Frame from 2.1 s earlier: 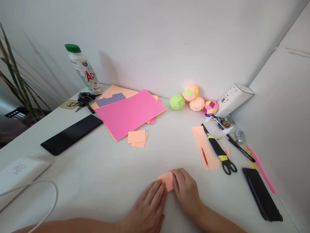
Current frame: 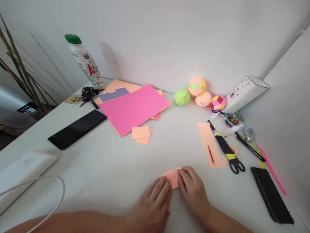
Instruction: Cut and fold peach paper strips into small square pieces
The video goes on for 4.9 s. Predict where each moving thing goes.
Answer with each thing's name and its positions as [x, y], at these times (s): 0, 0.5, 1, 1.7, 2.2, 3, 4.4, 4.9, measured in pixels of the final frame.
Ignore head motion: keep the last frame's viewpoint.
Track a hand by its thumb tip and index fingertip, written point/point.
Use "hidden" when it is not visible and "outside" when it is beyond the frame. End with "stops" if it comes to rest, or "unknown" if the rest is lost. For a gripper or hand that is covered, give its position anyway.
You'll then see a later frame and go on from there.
left hand: [169, 210]/[173, 188] [169, 210]/[174, 187] [170, 210]/[173, 187] [174, 215]/[173, 187] [172, 216]/[173, 188] [172, 216]/[173, 187] [168, 193]/[170, 186] [170, 192]/[166, 187]
right hand: [182, 175]/[176, 174] [181, 174]/[175, 173] [181, 173]/[175, 172] [183, 175]/[178, 174] [183, 176]/[177, 177] [182, 174]/[178, 177] [186, 176]/[180, 164] [176, 188]/[178, 191]

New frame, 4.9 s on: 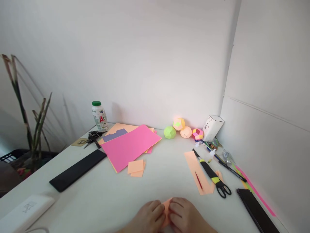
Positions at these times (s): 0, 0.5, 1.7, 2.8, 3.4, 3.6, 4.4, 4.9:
small folded peach paper: [167, 208] [167, 207] [166, 222] [169, 213] [170, 209] [168, 211] [166, 208] [167, 207]
left hand: outside/[159, 225] [162, 217]/[162, 223] [162, 223]/[163, 228] [162, 217]/[160, 223] [163, 213]/[159, 219] [162, 213]/[155, 224] [162, 212]/[155, 220] [160, 210]/[155, 217]

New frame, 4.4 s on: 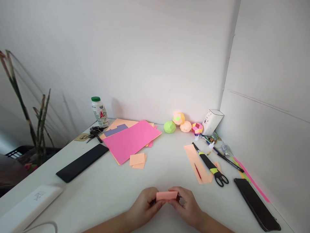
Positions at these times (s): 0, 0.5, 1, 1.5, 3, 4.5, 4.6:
small folded peach paper: [167, 195] [167, 194] [149, 176] [136, 162] stops
peach paper strip: [196, 164] [196, 164] [196, 164] [194, 161] [189, 164] stops
left hand: [163, 199]/[157, 206] [161, 197]/[156, 203] [136, 166]/[138, 171] [145, 175]/[149, 168] [149, 180]/[154, 171] stops
right hand: [170, 199]/[168, 192] [170, 199]/[168, 192] [194, 171]/[190, 169] [199, 170]/[195, 167] [196, 182]/[190, 172] [197, 176]/[194, 180] [196, 175]/[194, 179]

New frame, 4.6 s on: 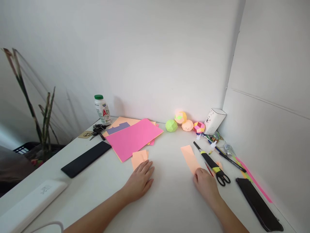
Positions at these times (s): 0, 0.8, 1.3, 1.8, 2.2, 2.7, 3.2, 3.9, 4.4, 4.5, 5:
peach paper strip: [192, 162] [186, 165] [166, 189] [171, 193] [171, 201] [171, 199] [169, 198] [168, 196] stops
left hand: [151, 179]/[155, 169] [154, 182]/[161, 172] [163, 205]/[163, 213] [167, 215]/[169, 224] outside outside/[175, 214] outside/[174, 216] outside/[173, 214] [173, 231]/[168, 208] stops
right hand: [198, 174]/[196, 178] [191, 178]/[186, 181] [180, 199]/[177, 179] [177, 186]/[176, 191] [178, 191]/[173, 187] [178, 190]/[172, 189] [176, 190]/[171, 188] [176, 190]/[171, 186] [177, 192]/[171, 183] stops

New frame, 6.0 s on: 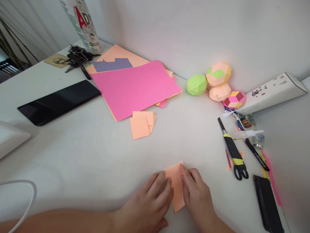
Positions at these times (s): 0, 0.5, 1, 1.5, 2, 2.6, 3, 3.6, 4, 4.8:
peach paper strip: [177, 186] [177, 186] [175, 185] [179, 184] [181, 186] [174, 175] stops
left hand: [174, 220]/[172, 189] [171, 216]/[173, 184] outside/[182, 210] outside/[185, 213] outside/[183, 214] [165, 183]/[163, 187] [165, 193]/[163, 187] [161, 190]/[164, 185] stops
right hand: [187, 179]/[180, 162] [189, 179]/[181, 162] [185, 181]/[179, 165] [183, 196]/[186, 170] [196, 190]/[197, 162] [180, 196]/[174, 195] [171, 202]/[170, 198] [185, 196]/[183, 202] [177, 192]/[176, 172] [191, 180]/[189, 158]

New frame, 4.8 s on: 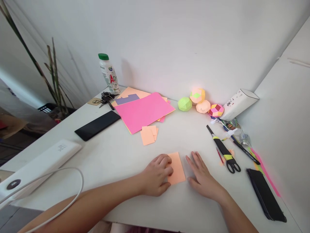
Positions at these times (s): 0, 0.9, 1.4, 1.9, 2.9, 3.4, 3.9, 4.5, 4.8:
peach paper strip: [176, 168] [174, 168] [174, 164] [175, 166] [176, 175] stops
left hand: [167, 185]/[169, 177] [170, 185]/[170, 176] [171, 181]/[173, 175] [169, 173]/[172, 177] [176, 201]/[171, 196] [174, 197]/[174, 190] [174, 199]/[173, 190] [172, 196]/[173, 190] [171, 193]/[173, 187]
right hand: [190, 176]/[186, 157] [181, 181]/[176, 177] [181, 173]/[175, 170] [183, 174]/[179, 173] [185, 169]/[182, 169] [183, 168]/[180, 171] [183, 168]/[179, 169] [183, 169]/[178, 167] [182, 169]/[178, 167]

